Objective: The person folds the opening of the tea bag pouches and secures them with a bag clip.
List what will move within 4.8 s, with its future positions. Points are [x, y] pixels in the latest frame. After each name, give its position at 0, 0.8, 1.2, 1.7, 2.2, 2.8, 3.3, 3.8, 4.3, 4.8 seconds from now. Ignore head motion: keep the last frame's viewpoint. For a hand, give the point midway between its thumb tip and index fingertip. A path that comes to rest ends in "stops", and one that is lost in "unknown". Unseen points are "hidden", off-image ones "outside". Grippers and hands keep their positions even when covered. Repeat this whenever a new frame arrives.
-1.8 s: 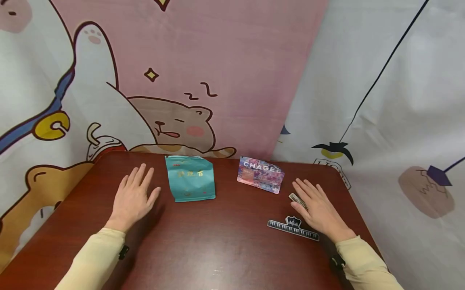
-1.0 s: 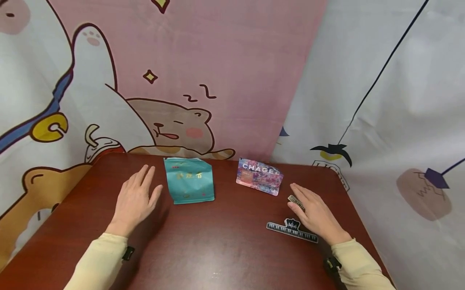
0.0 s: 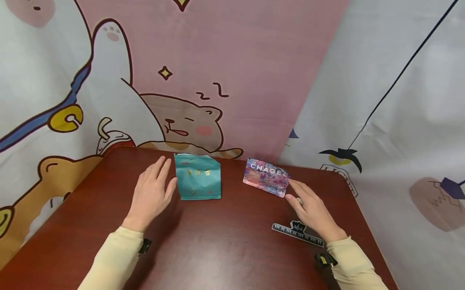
left hand: [176, 170] [189, 165] [195, 164] [203, 162] [205, 160] stops
right hand: [293, 189] [284, 188] [275, 186] [264, 184] [249, 183] [241, 180] [233, 176] [227, 171] [222, 165] [220, 166]

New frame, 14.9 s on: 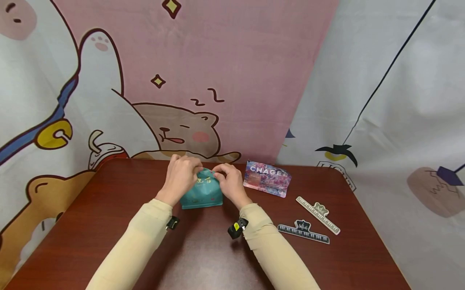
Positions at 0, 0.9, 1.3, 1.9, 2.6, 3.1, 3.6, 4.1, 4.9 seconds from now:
right hand: [218, 173] [221, 174] [222, 174] [222, 174] [222, 175] [223, 176] [224, 177] [224, 178] [235, 186]

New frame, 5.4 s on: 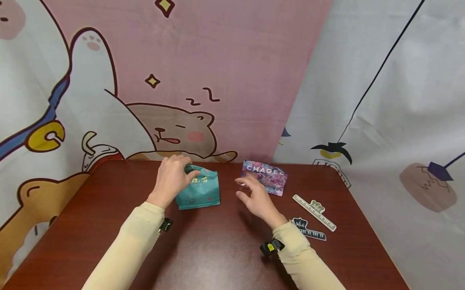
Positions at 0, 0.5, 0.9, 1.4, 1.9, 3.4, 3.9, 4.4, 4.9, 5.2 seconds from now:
right hand: [241, 187] [250, 189] [261, 191] [269, 195] [278, 200] [287, 203] [294, 210] [300, 219] [304, 224] [305, 225]

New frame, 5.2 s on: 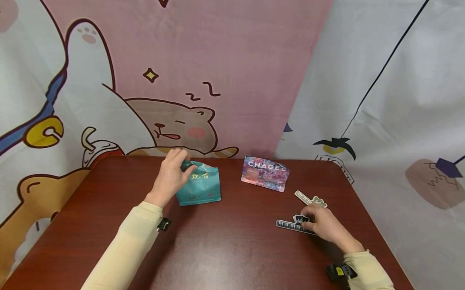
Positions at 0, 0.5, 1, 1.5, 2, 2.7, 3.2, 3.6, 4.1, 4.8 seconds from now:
black piano-key bag clip: [300, 226] [301, 228] [300, 229] [298, 223] [297, 217] [292, 211] [288, 210] [288, 209] [287, 210] [279, 207]
right hand: [307, 222] [308, 225] [309, 227] [307, 222] [305, 211] [301, 206] [297, 203] [296, 201] [292, 201] [285, 200]

